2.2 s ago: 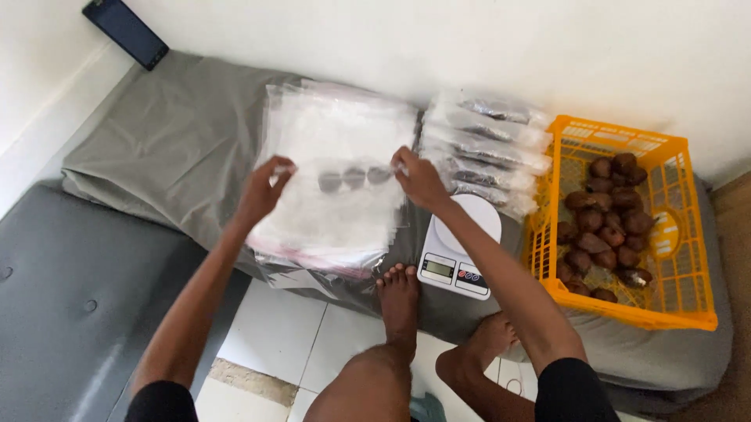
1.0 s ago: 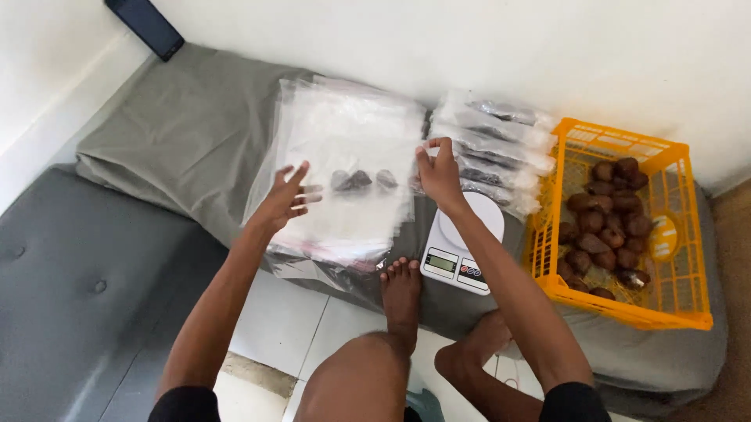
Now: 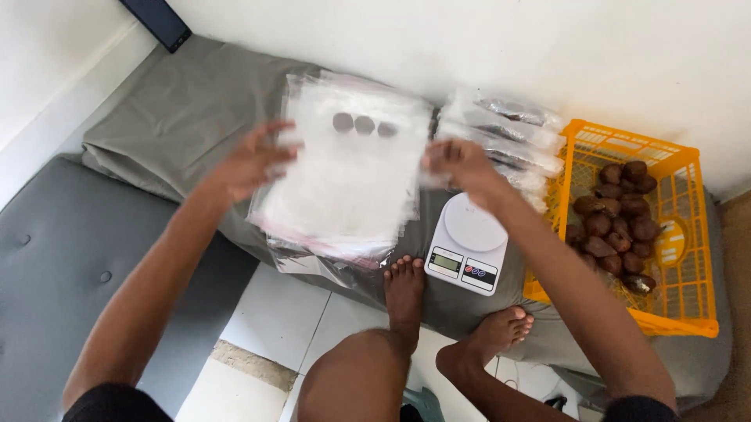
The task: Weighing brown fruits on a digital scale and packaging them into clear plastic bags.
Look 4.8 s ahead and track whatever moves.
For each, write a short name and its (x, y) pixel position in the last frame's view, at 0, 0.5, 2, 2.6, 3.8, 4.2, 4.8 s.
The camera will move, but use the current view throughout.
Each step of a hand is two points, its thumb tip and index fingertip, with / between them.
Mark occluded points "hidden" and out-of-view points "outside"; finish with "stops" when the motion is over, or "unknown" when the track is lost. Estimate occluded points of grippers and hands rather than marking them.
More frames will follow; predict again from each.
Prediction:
clear plastic bag with three brown fruits: (361, 138) (355, 181) (357, 194) (363, 176) stops
left hand: (297, 152)/(291, 123) (268, 220)/(287, 186) (312, 193)/(321, 173) (310, 174)/(324, 177) (316, 153)/(297, 144) (341, 196)/(347, 170) (344, 188)/(346, 167)
right hand: (425, 162)/(428, 152) (439, 218)/(425, 193) (414, 189)/(398, 180) (407, 189)/(401, 177) (409, 158)/(405, 153) (388, 189)/(383, 171) (392, 180)/(384, 166)

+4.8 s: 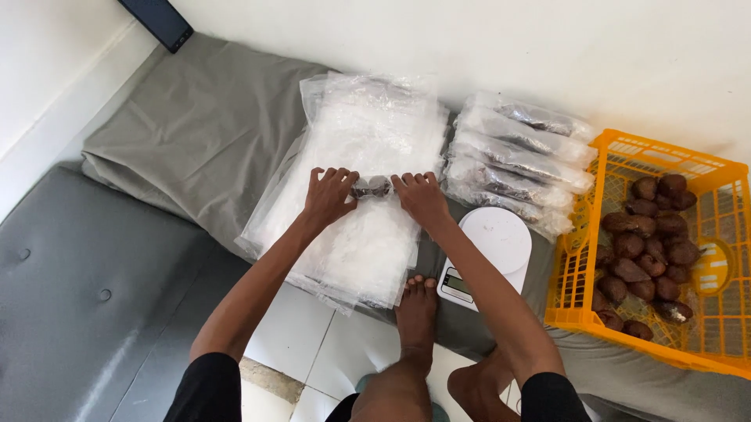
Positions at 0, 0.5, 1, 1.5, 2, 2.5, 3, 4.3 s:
clear plastic bag with three brown fruits: (375, 185) (382, 192) (381, 180) (377, 201) (377, 209) (373, 210) (377, 191) (379, 178)
left hand: (353, 202)/(355, 179) (351, 211)/(351, 183) (334, 169)/(342, 158) (352, 200)/(349, 179) (300, 267)/(334, 234) (307, 264)/(314, 260) (301, 152)/(307, 144) (353, 192)/(359, 170)
right hand: (404, 193)/(396, 179) (414, 203)/(404, 179) (423, 172)/(408, 156) (399, 201)/(395, 181) (410, 303)/(398, 256) (429, 263)/(424, 251) (441, 157)/(439, 154) (408, 188)/(399, 171)

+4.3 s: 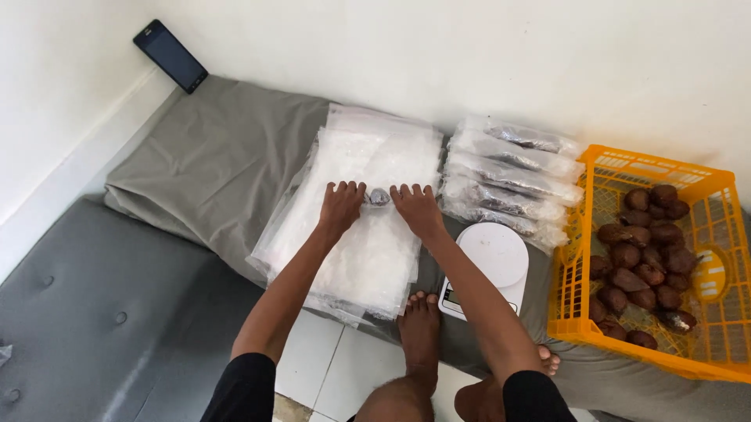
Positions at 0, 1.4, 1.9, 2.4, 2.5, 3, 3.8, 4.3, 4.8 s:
clear plastic bag with three brown fruits: (378, 197) (375, 209) (378, 205) (378, 204) (378, 203) (376, 208) (374, 219) (372, 225) (373, 232)
left hand: (354, 211)/(359, 190) (330, 196)/(334, 188) (344, 208)/(345, 191) (349, 205)/(351, 189) (347, 207)/(351, 189) (345, 217)/(349, 196) (339, 225)/(350, 204) (348, 225)/(351, 220) (344, 245)/(354, 222)
right hand: (405, 206)/(396, 190) (407, 199)/(404, 195) (407, 209)/(405, 194) (408, 205)/(404, 189) (407, 207)/(404, 193) (408, 216)/(403, 200) (401, 225)/(400, 214) (403, 234)/(399, 222) (398, 238)/(395, 214)

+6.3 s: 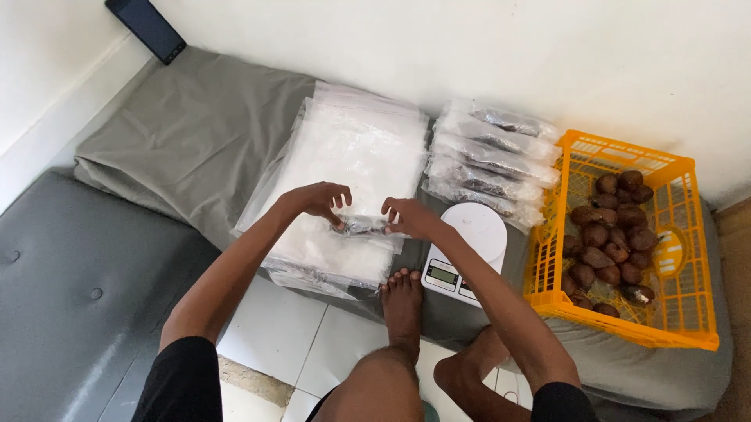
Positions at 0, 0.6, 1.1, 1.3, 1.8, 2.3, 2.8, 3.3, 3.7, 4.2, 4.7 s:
clear plastic bag with three brown fruits: (361, 227) (363, 237) (401, 226) (427, 255) (477, 314) (480, 323) (496, 321) (490, 294) (516, 171) (507, 103) (508, 103)
left hand: (339, 230)/(346, 206) (335, 249)/(345, 226) (374, 243)/(382, 213) (395, 280)/(405, 244) (430, 345)/(443, 307) (417, 342)/(419, 310) (437, 316)/(440, 299) (447, 273)/(434, 252) (478, 148)/(467, 133) (477, 67)/(456, 64) (465, 82)/(461, 57)
right hand: (386, 229)/(384, 216) (388, 251)/(388, 231) (432, 252)/(438, 224) (463, 290)/(464, 257) (510, 374)/(518, 329) (561, 386)/(545, 346) (577, 371)/(559, 338) (589, 314)/(548, 304) (611, 187)/(597, 186) (569, 107)/(557, 119) (559, 117)/(568, 121)

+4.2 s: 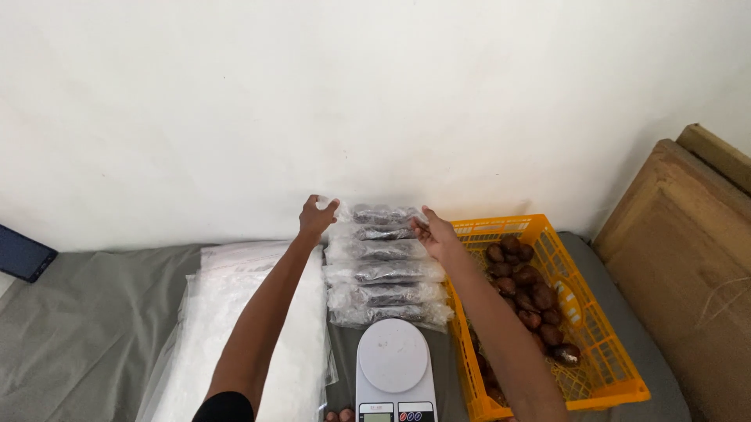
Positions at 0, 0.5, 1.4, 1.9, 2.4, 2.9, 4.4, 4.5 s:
left hand: (338, 199)/(323, 200) (333, 213)/(324, 194) (335, 300)/(342, 287) (285, 329)/(294, 313) (285, 343)/(289, 327) (247, 344)/(251, 331) (405, 332)/(403, 307) (426, 352)/(416, 306)
right hand: (424, 207)/(422, 217) (422, 216)/(434, 214) (535, 290)/(544, 270) (571, 317)/(569, 312) (579, 328)/(578, 324) (547, 309)/(552, 287) (513, 298)/(497, 306) (502, 303)/(484, 316)

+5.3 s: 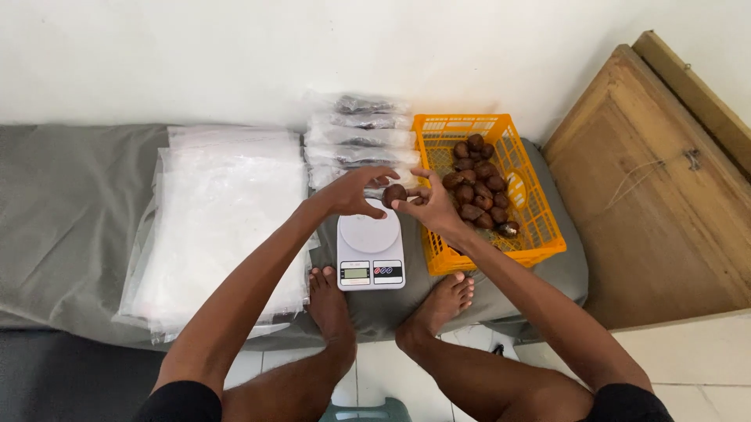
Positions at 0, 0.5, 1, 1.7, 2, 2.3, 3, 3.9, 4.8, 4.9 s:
brown fruit: (394, 196) (380, 201) (364, 214) (364, 218) (364, 219) (364, 219) (364, 219) hidden hidden hidden
brown fruit: hidden hidden hidden hidden hidden (484, 165) (487, 169) (407, 187) (388, 207) (387, 210)
left hand: (387, 217)/(398, 175) (377, 220)/(382, 189) (360, 228)/(359, 204) (365, 241)/(368, 197) (371, 246)/(368, 194) (368, 241)/(362, 190) (373, 221)/(362, 175) (398, 204)/(407, 174) (389, 219)/(382, 199) (388, 221)/(381, 204)
right hand: (392, 201)/(412, 172) (392, 199)/(409, 173) (483, 162)/(492, 158) (487, 178)/(485, 159) (482, 158)/(485, 166) (483, 151)/(500, 156) (479, 180)/(500, 162) (408, 166)/(408, 192) (447, 147)/(449, 171) (460, 146)/(467, 163)

